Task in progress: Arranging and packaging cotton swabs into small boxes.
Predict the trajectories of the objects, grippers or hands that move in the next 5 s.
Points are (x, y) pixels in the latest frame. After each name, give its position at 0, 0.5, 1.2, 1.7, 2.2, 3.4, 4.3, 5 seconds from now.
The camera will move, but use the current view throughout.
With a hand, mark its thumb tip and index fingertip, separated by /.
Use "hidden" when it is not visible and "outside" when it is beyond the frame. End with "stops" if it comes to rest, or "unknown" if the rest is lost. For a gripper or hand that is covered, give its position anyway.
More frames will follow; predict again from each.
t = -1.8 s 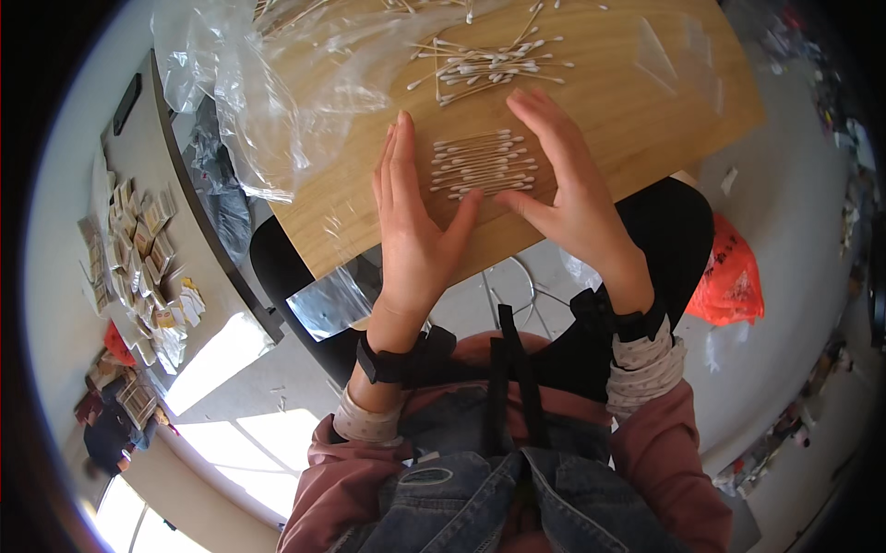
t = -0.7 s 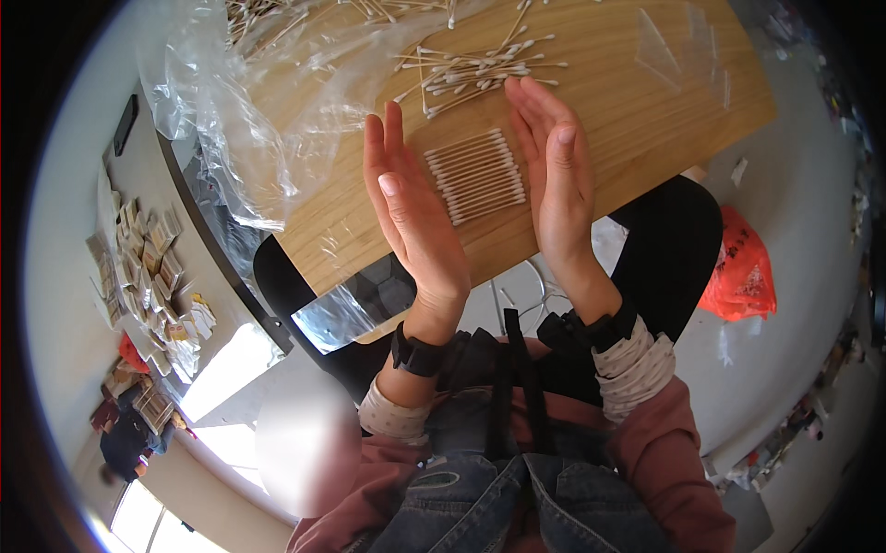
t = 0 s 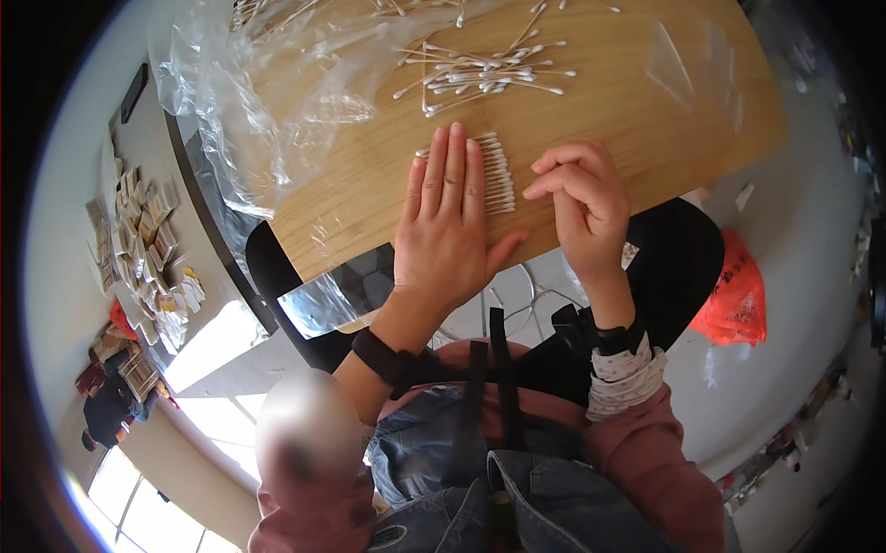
right hand: (552, 178)/(537, 194) (545, 192)/(533, 203) (557, 183)/(537, 191) (534, 186)/(528, 183) (734, 259)/(740, 256) (534, 171)/(522, 177) unknown

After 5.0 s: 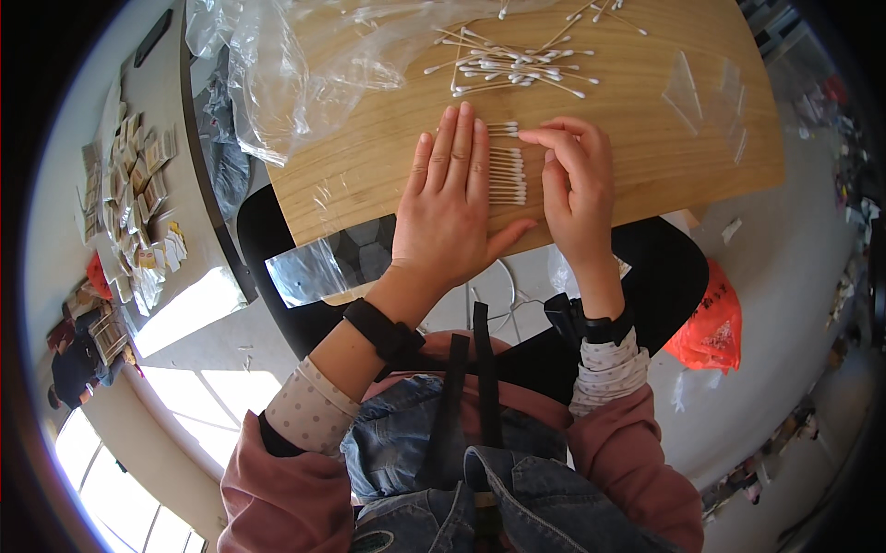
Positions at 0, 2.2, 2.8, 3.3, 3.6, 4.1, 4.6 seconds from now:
right hand: (550, 163)/(527, 140) (448, 150)/(435, 94) (443, 157)/(422, 106) (452, 157)/(424, 108) (453, 157)/(423, 106) unknown

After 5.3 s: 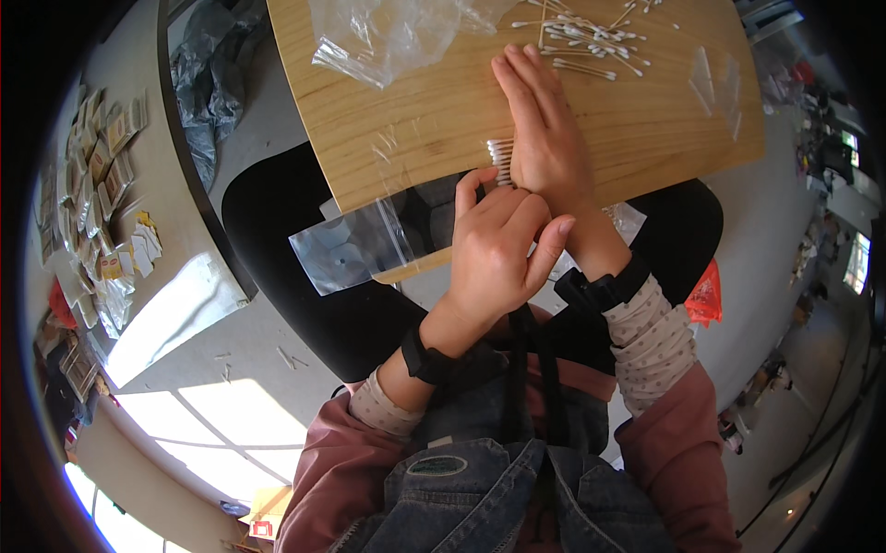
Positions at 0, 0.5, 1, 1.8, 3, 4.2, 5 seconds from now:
row of cotton swabs: (501, 160) (501, 160) (500, 159) (434, 200) (426, 196) (414, 218) (406, 221)
small clear plastic bag: (350, 246) (350, 246) (350, 246) (332, 257) (332, 255) (372, 238) (369, 242)
left hand: (558, 214)/(541, 226) (558, 213)/(539, 226) (552, 210)/(539, 224) (371, 220)/(369, 134) (361, 213)/(367, 138) (399, 252)/(375, 196) (394, 254)/(375, 194)
right hand: (516, 115)/(499, 58) (512, 116)/(499, 59) (512, 116)/(498, 59) (424, 141)/(406, 91) (411, 139)/(401, 87) (405, 162)/(379, 110) (395, 166)/(369, 116)

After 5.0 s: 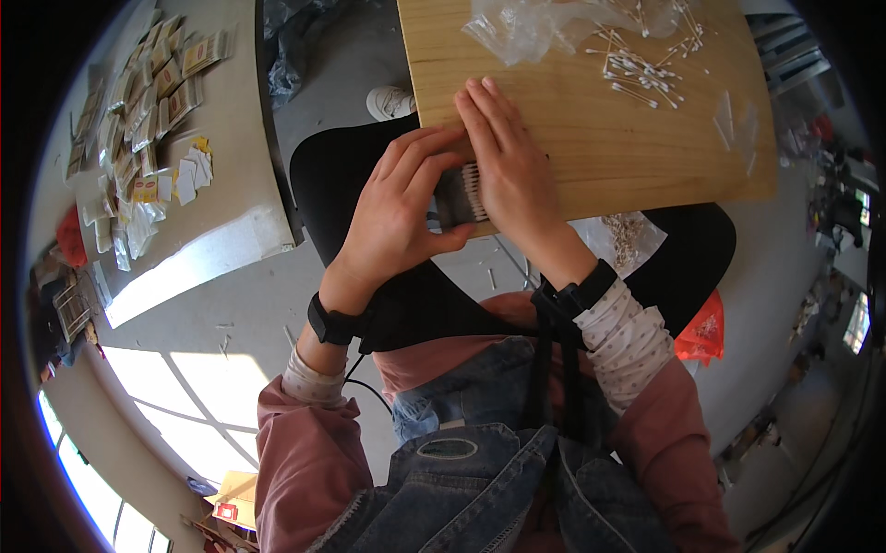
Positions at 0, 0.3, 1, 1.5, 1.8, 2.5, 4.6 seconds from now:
row of cotton swabs: (475, 192) (463, 194) (446, 203) (459, 195) stops
yellow paper label: hidden hidden hidden hidden (192, 181) (173, 200) (202, 221)
left hand: (458, 220)/(461, 158) (465, 218)/(461, 156) (461, 223)/(457, 157) (189, 184)/(169, 194) (203, 177)/(187, 189) (173, 206)/(174, 212) (191, 215)/(186, 219)
right hand: (475, 142)/(464, 95) (463, 142)/(454, 95) (459, 143)/(444, 88) (589, 193)/(589, 154) (575, 243)/(573, 211) (574, 243)/(574, 209) (571, 239)/(576, 204)

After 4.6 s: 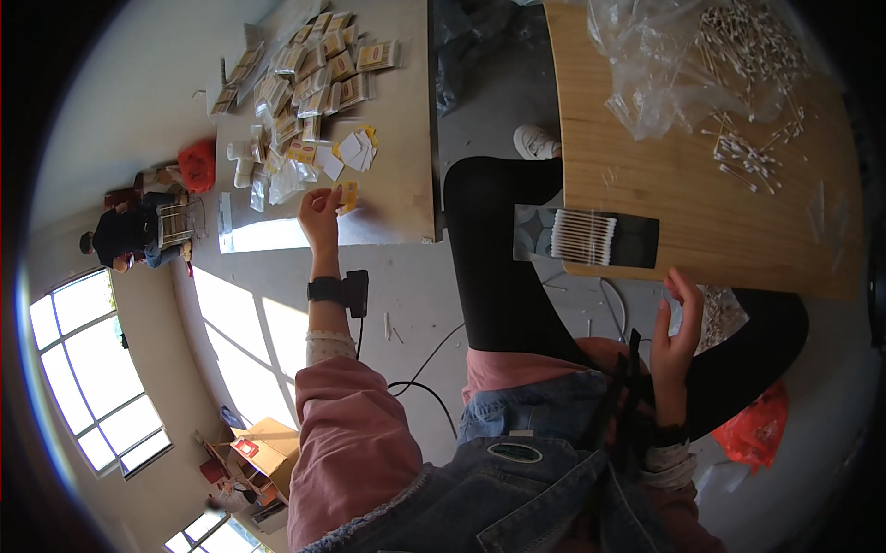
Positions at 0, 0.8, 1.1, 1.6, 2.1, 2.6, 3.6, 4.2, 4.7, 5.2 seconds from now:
yellow paper label: hidden hidden (344, 199) (565, 307) (613, 422) (615, 417) (634, 386) (594, 377) (628, 304) (616, 240)
yellow paper label: hidden hidden hidden hidden hidden hidden (376, 182) (343, 179) stops
left hand: (340, 188)/(333, 190) (348, 186)/(342, 187) (343, 190)/(337, 193) (541, 301)/(539, 290) (593, 393)/(595, 394) (586, 390)/(594, 381) (367, 189)/(359, 179) (556, 356)/(565, 317) (613, 314)/(604, 303) (577, 204)/(550, 180)

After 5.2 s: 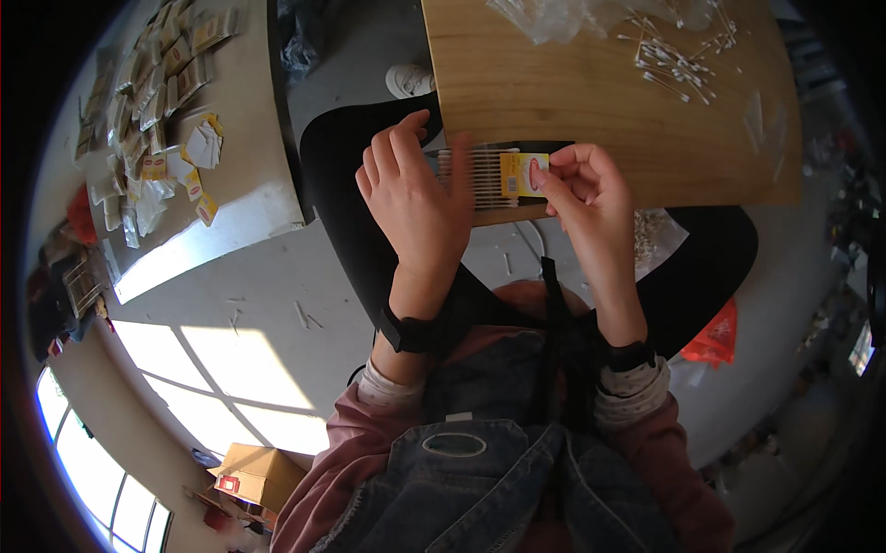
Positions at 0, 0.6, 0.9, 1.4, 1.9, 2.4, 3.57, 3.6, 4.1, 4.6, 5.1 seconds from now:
row of cotton swabs: (482, 178) (482, 178) (482, 178) (482, 178) (482, 178) (483, 178) (447, 177) (447, 177) (447, 177) hidden hidden
small clear plastic bag: (450, 180) (452, 178) (453, 179) (451, 178) (449, 178) (454, 182) (429, 179) (429, 179) (429, 179) (429, 179) hidden
yellow paper label: (525, 174) (521, 170) (503, 172) (489, 174) (484, 175) (480, 177) (455, 177) (455, 177) (455, 177) hidden hidden
loose bunch of cotton swabs: (673, 65) (673, 65) (673, 65) (673, 65) (673, 65) (673, 65) (673, 65) (673, 65) (662, 77) (662, 75) (644, 61)
left hand: (465, 137)/(425, 114) (471, 139)/(434, 116) (474, 139)/(435, 116) (469, 137)/(434, 115) (467, 136)/(432, 116) (474, 215)/(471, 140) (614, 144)/(640, 87) (626, 130)/(651, 70) (629, 97)/(648, 48) (631, 62)/(639, 57) (625, 48)/(634, 42)
right hand: (533, 166)/(550, 162) (531, 163)/(547, 159) (515, 167)/(531, 162) (495, 167)/(514, 168) (504, 190)/(514, 195) (572, 173)/(544, 114) (659, 92)/(684, 45) (657, 89)/(680, 42) (660, 95)/(666, 67) (660, 86)/(669, 69) (637, 71)/(645, 65)

